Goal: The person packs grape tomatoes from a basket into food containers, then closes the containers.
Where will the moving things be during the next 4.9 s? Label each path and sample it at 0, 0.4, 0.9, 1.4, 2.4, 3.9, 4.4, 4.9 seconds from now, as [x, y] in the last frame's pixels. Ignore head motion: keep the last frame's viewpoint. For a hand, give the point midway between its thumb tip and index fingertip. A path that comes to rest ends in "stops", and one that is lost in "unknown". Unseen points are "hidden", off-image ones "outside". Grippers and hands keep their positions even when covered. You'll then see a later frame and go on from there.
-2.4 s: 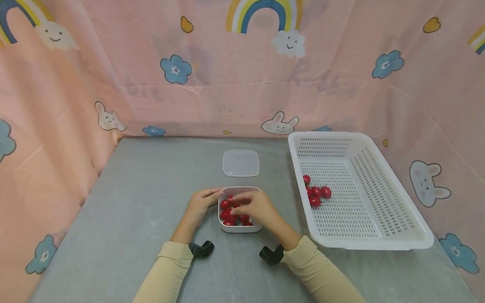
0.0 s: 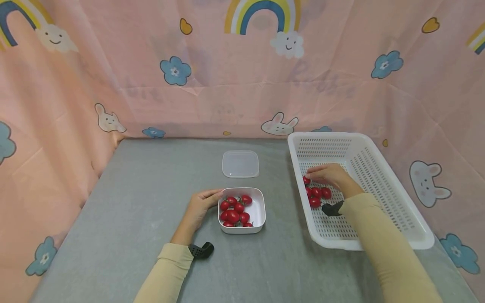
red grape tomato: [306, 181] [306, 180] [308, 167] [301, 154] [252, 169] [233, 200] stops
right hand: [312, 172] [308, 176] [313, 162] [307, 149] [259, 164] [237, 198] [241, 192] [261, 171]

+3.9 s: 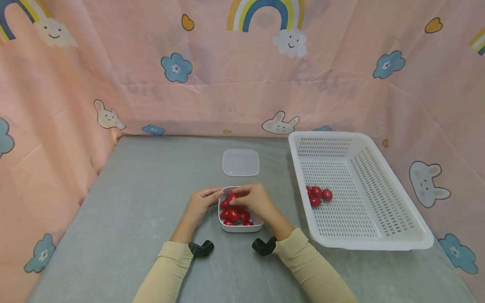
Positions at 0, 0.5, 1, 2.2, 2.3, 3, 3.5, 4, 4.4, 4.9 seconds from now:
red grape tomato: [327, 194] [327, 194] [327, 194] [327, 194] [327, 194] [327, 194] [327, 196] [327, 171] [307, 159] [279, 160]
right hand: [237, 197] [242, 191] [262, 170] [327, 174] [328, 177] [330, 187] [330, 192] [332, 167] [315, 154] [288, 155]

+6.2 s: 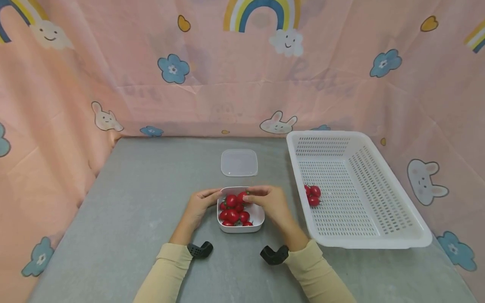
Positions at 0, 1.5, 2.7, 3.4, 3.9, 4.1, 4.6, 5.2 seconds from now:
red grape tomato: [243, 198] [256, 211] stops
red grape tomato: [315, 192] [315, 192] [315, 192] [315, 191] [312, 168] [306, 161] [279, 160] [250, 181]
right hand: [252, 192] [274, 177] [321, 174] [318, 186] [318, 165] [312, 157] [287, 157] [258, 176]

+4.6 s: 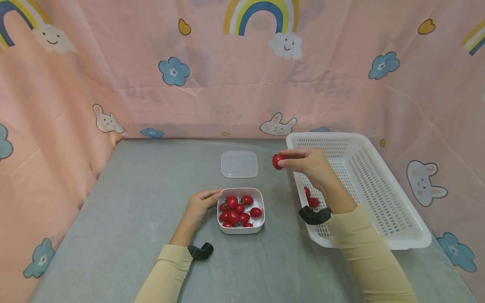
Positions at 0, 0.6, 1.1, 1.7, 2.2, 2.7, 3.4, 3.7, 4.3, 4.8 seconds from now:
red grape tomato: [278, 162] [250, 182] [245, 195] stops
red grape tomato: [307, 192] [307, 192] [307, 192] [307, 192] [307, 192] [307, 192] [307, 192] [307, 192] [307, 188] [302, 164]
right hand: [286, 158] [258, 177] [251, 191] [249, 194] [272, 169] [310, 160] [312, 177] [310, 182] [309, 182] [307, 158]

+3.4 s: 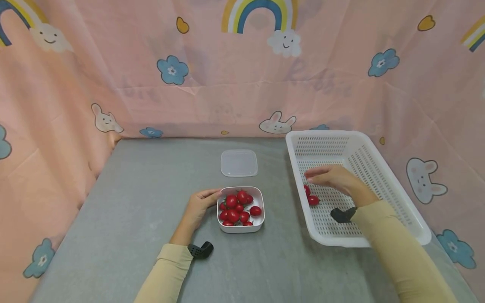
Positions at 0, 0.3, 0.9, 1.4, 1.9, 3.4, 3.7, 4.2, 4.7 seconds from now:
red grape tomato: [307, 190] [307, 190] [307, 187] [301, 162] [272, 172] [240, 204] [240, 207] stops
right hand: [311, 176] [310, 180] [309, 180] [306, 156] [277, 166] [244, 200] [243, 205] [248, 199] [287, 168]

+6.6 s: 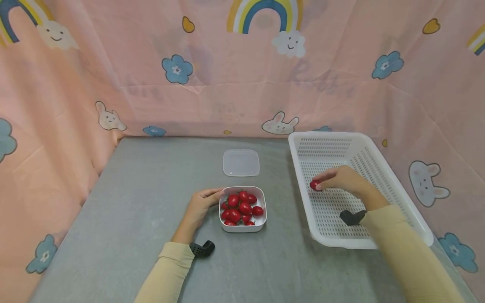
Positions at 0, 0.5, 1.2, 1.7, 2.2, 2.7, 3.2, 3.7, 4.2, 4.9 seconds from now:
red grape tomato: [316, 184] [295, 168] [251, 190] [249, 212] [249, 218] stops
left hand: [231, 192] [232, 192] [232, 192] [232, 192] [232, 191] [232, 191] [225, 178] [227, 160] [231, 161] [224, 161]
right hand: [318, 183] [301, 165] [256, 187] [249, 209] [249, 207] [259, 160] [269, 156] [271, 163] [268, 163] [262, 160]

